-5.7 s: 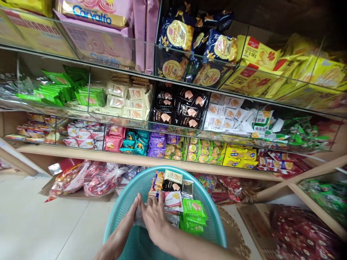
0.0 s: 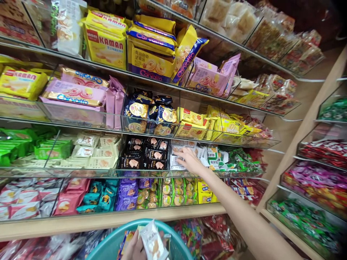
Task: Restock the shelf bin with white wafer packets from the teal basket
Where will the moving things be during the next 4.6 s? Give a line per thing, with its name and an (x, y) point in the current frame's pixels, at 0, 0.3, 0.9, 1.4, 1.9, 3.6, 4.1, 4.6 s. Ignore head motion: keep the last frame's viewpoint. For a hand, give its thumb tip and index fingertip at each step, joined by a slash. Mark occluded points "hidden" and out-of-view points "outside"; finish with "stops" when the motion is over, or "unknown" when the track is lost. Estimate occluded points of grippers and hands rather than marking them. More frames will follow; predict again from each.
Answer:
white wafer packet: (153, 242) (154, 244) (155, 246) (157, 249) (158, 255) hidden hidden hidden
white wafer packet: hidden hidden hidden (191, 158) (169, 225) hidden hidden hidden
left hand: (144, 235)/(150, 219) (145, 235)/(154, 217) (146, 235)/(155, 218) (148, 237)/(159, 229) (152, 238)/(157, 224) unknown
right hand: (177, 160)/(173, 154) (178, 162)/(175, 157) (180, 162)/(177, 160) (189, 158)/(186, 154) (168, 228)/(168, 224) (176, 153)/(176, 145) (180, 153)/(175, 147) (185, 155)/(179, 147)

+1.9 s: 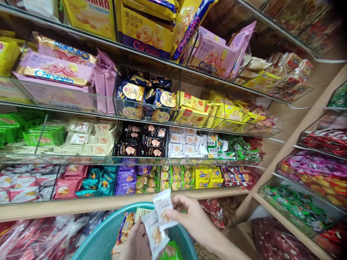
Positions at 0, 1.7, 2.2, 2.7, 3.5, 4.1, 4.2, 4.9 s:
white wafer packet: hidden (176, 138) (175, 137) (180, 140) (147, 236) (150, 237) stops
right hand: (164, 212)/(164, 209) (174, 142)/(174, 133) (178, 141)/(173, 135) (184, 143)/(177, 135) (152, 244)/(144, 238) (153, 256)/(144, 251) (153, 256)/(140, 250) (145, 249)/(159, 205)

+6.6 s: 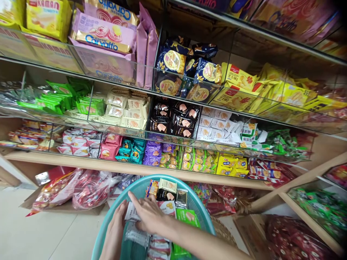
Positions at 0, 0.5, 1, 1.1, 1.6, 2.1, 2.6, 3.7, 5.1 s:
white wafer packet: (134, 211) (139, 212) (143, 211) (143, 211) (143, 211) (145, 209) stops
right hand: (137, 227)/(129, 191) (140, 228)/(137, 191) (146, 224)/(143, 192) (146, 223)/(144, 192) (144, 220)/(145, 192) (147, 218)/(147, 193) (147, 220)/(147, 197) (135, 245)/(131, 236) (141, 233)/(143, 228)

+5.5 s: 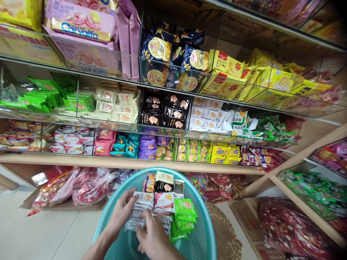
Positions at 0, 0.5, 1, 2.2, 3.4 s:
stack of white wafer packets: (136, 220) (138, 221) (138, 219) (135, 218) (146, 222)
left hand: (139, 193)/(137, 188) (137, 191)/(137, 189) (134, 189)/(138, 188) (139, 191)/(138, 188) (148, 204)/(143, 188)
right hand: (137, 228)/(137, 221) (130, 255)/(129, 237) (127, 248)/(128, 234) (133, 231)/(129, 221) (161, 213)/(159, 223)

